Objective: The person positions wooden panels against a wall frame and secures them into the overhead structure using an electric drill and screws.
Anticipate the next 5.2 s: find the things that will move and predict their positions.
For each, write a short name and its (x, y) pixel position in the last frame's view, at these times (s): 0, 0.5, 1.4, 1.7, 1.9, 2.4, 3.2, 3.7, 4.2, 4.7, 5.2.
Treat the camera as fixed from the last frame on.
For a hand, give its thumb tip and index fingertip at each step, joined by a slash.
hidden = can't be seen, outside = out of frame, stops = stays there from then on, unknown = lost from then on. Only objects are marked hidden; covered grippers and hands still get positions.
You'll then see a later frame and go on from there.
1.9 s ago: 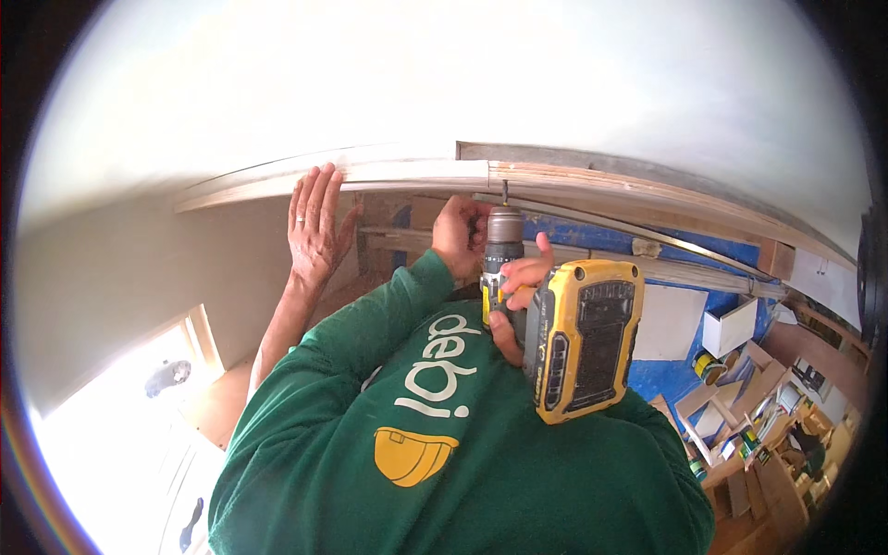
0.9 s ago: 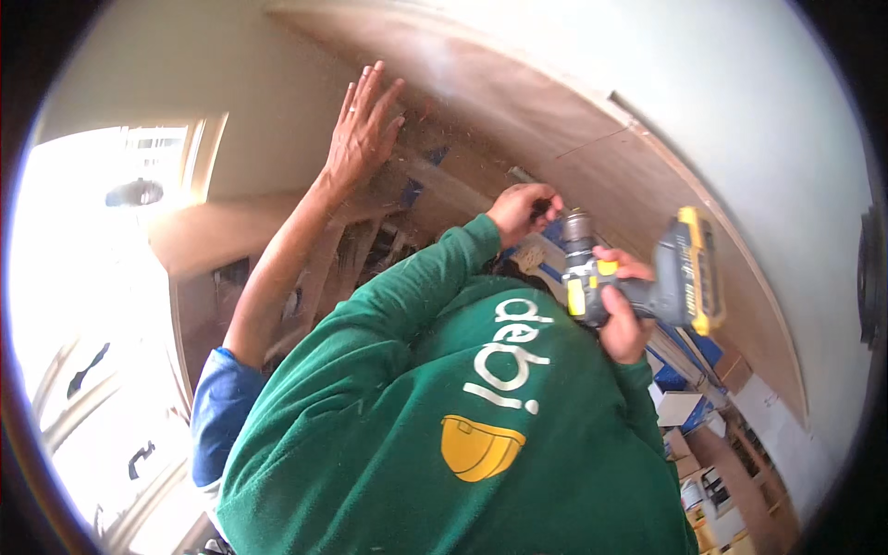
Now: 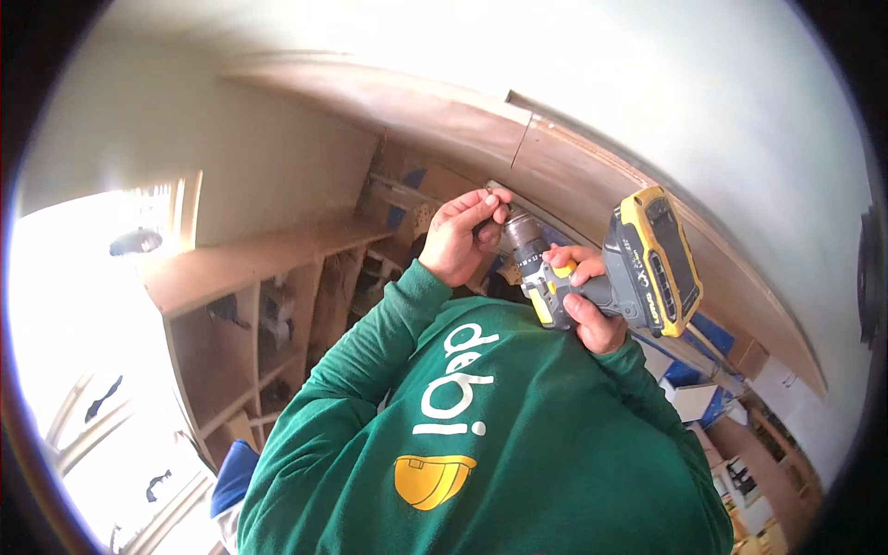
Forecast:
yellow and grey cordless drill: (599, 282) (593, 299) (543, 299) (538, 300) (543, 302) (547, 307) (550, 299) (564, 271) (557, 266) (557, 281) (560, 274)
bunch of black screws: (486, 222) (501, 179) (498, 199) (501, 201) (503, 202) (511, 201) (535, 185) (532, 160) (531, 162) hidden hidden
left hand: (491, 194)/(505, 198) (515, 154)/(521, 169) (519, 184)/(517, 197) (519, 186)/(520, 199) (521, 187)/(523, 199) (530, 186)/(533, 205) (550, 181)/(551, 195) (553, 155)/(555, 165) (549, 156)/(548, 169) (505, 191)/(498, 206) (498, 184)/(497, 201)
right hand: (571, 302)/(580, 278) (564, 310)/(577, 288) (514, 286)/(534, 278) (504, 282)/(530, 278) (509, 284)/(533, 281) (520, 297)/(540, 287) (528, 278)/(549, 276) (540, 248)/(560, 249) (532, 244)/(550, 245) (530, 254)/(553, 254) (535, 248)/(558, 250)

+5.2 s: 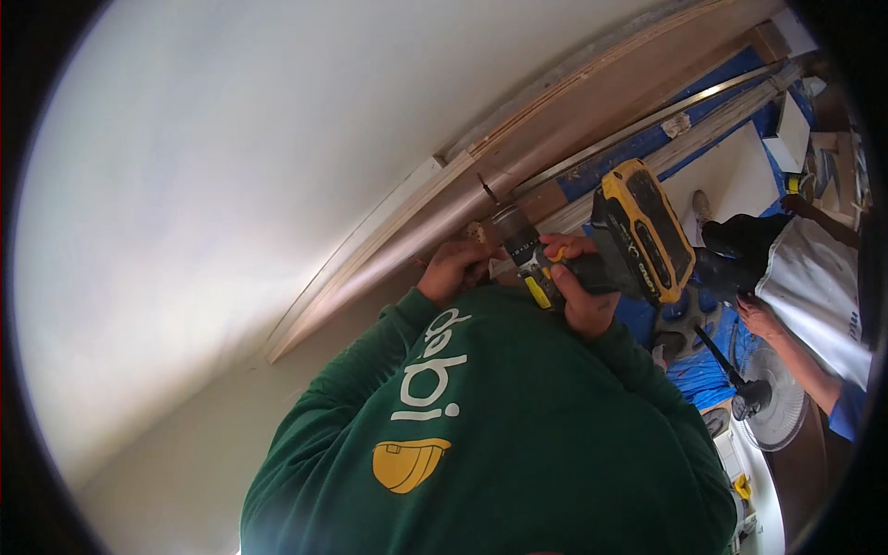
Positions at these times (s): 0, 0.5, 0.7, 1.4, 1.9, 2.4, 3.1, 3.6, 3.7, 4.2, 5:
yellow and grey cordless drill: (594, 261) (591, 255) (591, 254) (573, 259) (637, 268) (657, 278) (633, 329) (638, 309) (639, 299) (606, 281) (586, 248)
bunch of black screws: hidden hidden hidden hidden (485, 304) (511, 301) (484, 300) (493, 291) (495, 289) hidden hidden
left hand: (485, 250)/(501, 257) (478, 249)/(492, 255) (476, 250)/(490, 255) (467, 268)/(474, 263) (490, 285)/(502, 283) (511, 282)/(512, 279) (459, 281)/(485, 291) (468, 272)/(491, 280) (477, 261)/(500, 273) (511, 250)/(522, 261) (512, 208)/(518, 215)
right hand: (555, 270)/(568, 250) (555, 267)/(567, 246) (555, 267)/(565, 245) (540, 267)/(541, 242) (611, 292)/(615, 276) (636, 302)/(628, 274) (612, 351)/(601, 323) (610, 337)/(606, 314) (613, 328)/(612, 303) (584, 297)/(589, 282) (571, 254)/(576, 243)

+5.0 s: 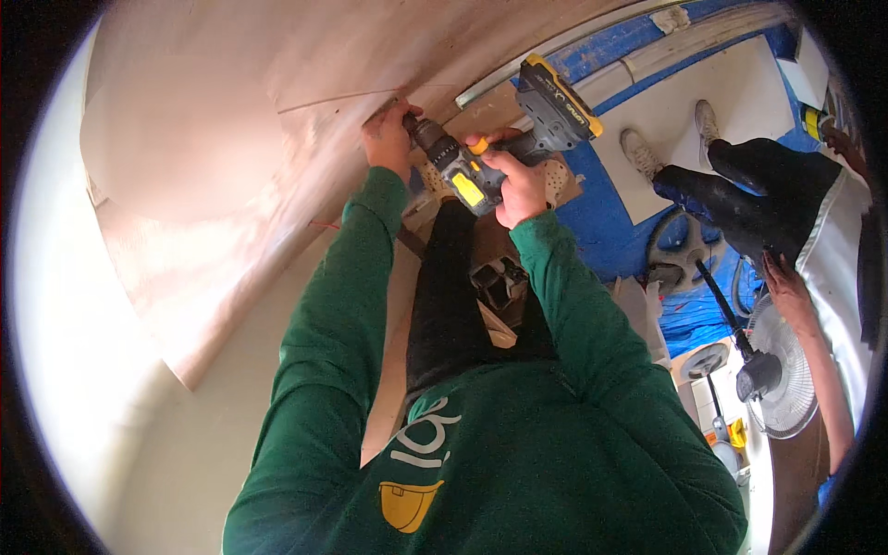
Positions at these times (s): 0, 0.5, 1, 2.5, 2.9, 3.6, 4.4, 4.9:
yellow and grey cordless drill: (511, 146) (514, 145) (513, 145) (418, 175) (555, 226) (608, 256) (600, 241) (590, 233)
bunch of black screws: hidden hidden hidden hidden (422, 209) (464, 207) (460, 194) (460, 188)
left hand: (404, 100)/(417, 108) (418, 171)/(431, 183) (435, 253)/(447, 263) (426, 227)/(436, 222) (421, 184)/(432, 192) (475, 188)/(487, 180) (461, 167)/(470, 167) (460, 163)/(463, 169)
right hand: (487, 156)/(495, 140) (488, 163)/(496, 144) (485, 161)/(494, 143) (451, 189)/(451, 155) (530, 256)/(536, 238) (580, 278)/(590, 255) (571, 262)/(582, 241) (564, 253)/(573, 232)

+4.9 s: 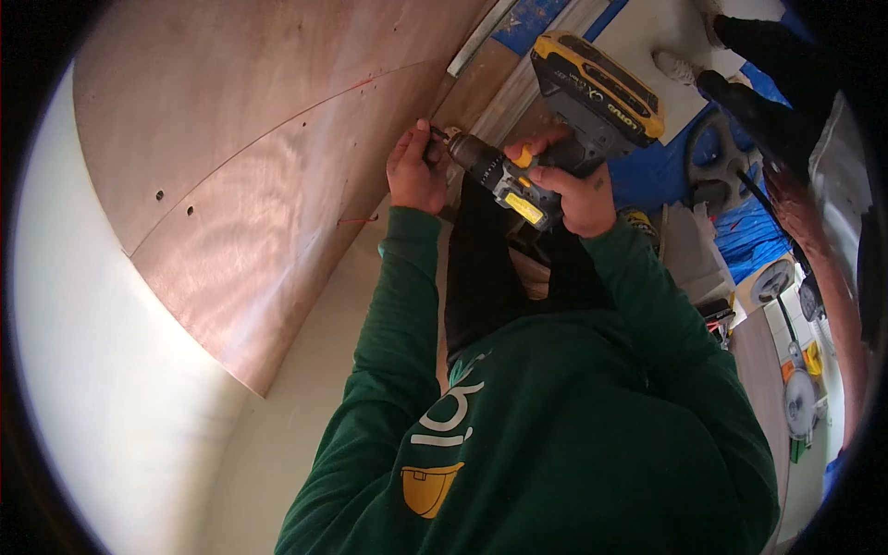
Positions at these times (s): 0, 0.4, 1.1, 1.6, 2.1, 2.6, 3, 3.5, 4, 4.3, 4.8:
yellow and grey cordless drill: (558, 146) (485, 93) (462, 70) (464, 75) (457, 70) (447, 68) (378, 119) (620, 168) (614, 104) (539, 91) (542, 72)
bunch of black screws: (430, 147) hidden hidden hidden hidden hidden hidden hidden (379, 268) (383, 287) (368, 265)
left hand: (421, 124)/(427, 129) (383, 90)/(396, 89) (367, 83)/(378, 80) (416, 175)/(429, 180) (421, 173)/(432, 176) (419, 174)/(430, 172) (409, 176)/(415, 167) (395, 194)/(393, 181) (374, 257)/(374, 219) (378, 275)/(370, 223) (343, 247)/(345, 237)
right hand: (538, 174)/(538, 150) (461, 124)/(466, 104) (445, 100)/(446, 80) (447, 107)/(444, 87) (435, 103)/(437, 85) (427, 99)/(429, 80) (417, 130)/(408, 89) (620, 188)/(631, 177) (618, 157)/(618, 130) (548, 144)/(550, 132) (574, 143)/(572, 123)

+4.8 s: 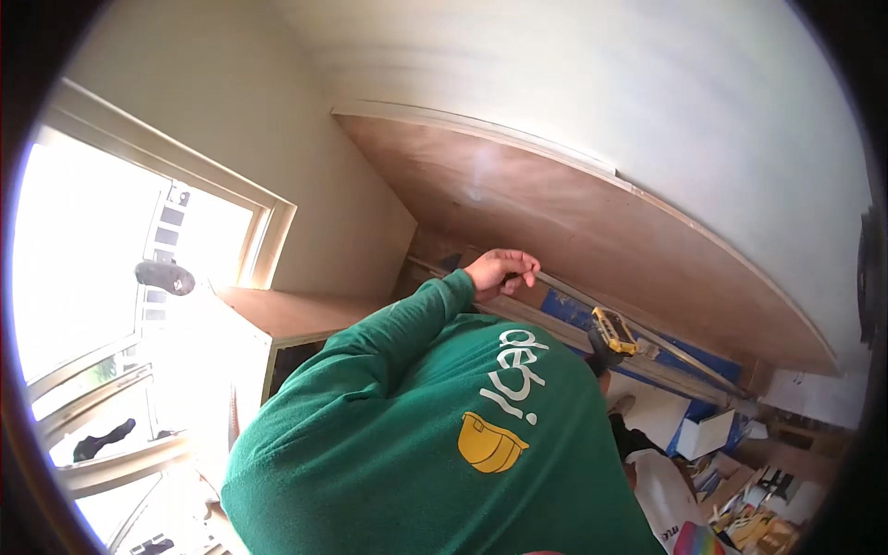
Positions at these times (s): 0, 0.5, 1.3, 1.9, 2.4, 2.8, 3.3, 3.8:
yellow and grey cordless drill: (608, 344) (623, 257) (607, 259) (387, 162) (303, 186) (309, 169) (488, 228) (558, 279)
bunch of black screws: (509, 279) (517, 196) (526, 189) hidden hidden hidden hidden hidden
left hand: (528, 265)/(534, 266) (518, 178)/(523, 186) (526, 162)/(532, 179) (382, 124)/(392, 123) (337, 185)/(348, 186) (340, 178)/(351, 177) (430, 211)/(429, 211) (309, 378)/(302, 377)
right hand: (579, 369)/(584, 365) (590, 272)/(601, 252) (576, 267)/(587, 246) (367, 209)/(364, 174) (309, 218)/(307, 190) (310, 202)/(305, 171) (493, 265)/(487, 252) (568, 308)/(569, 301)

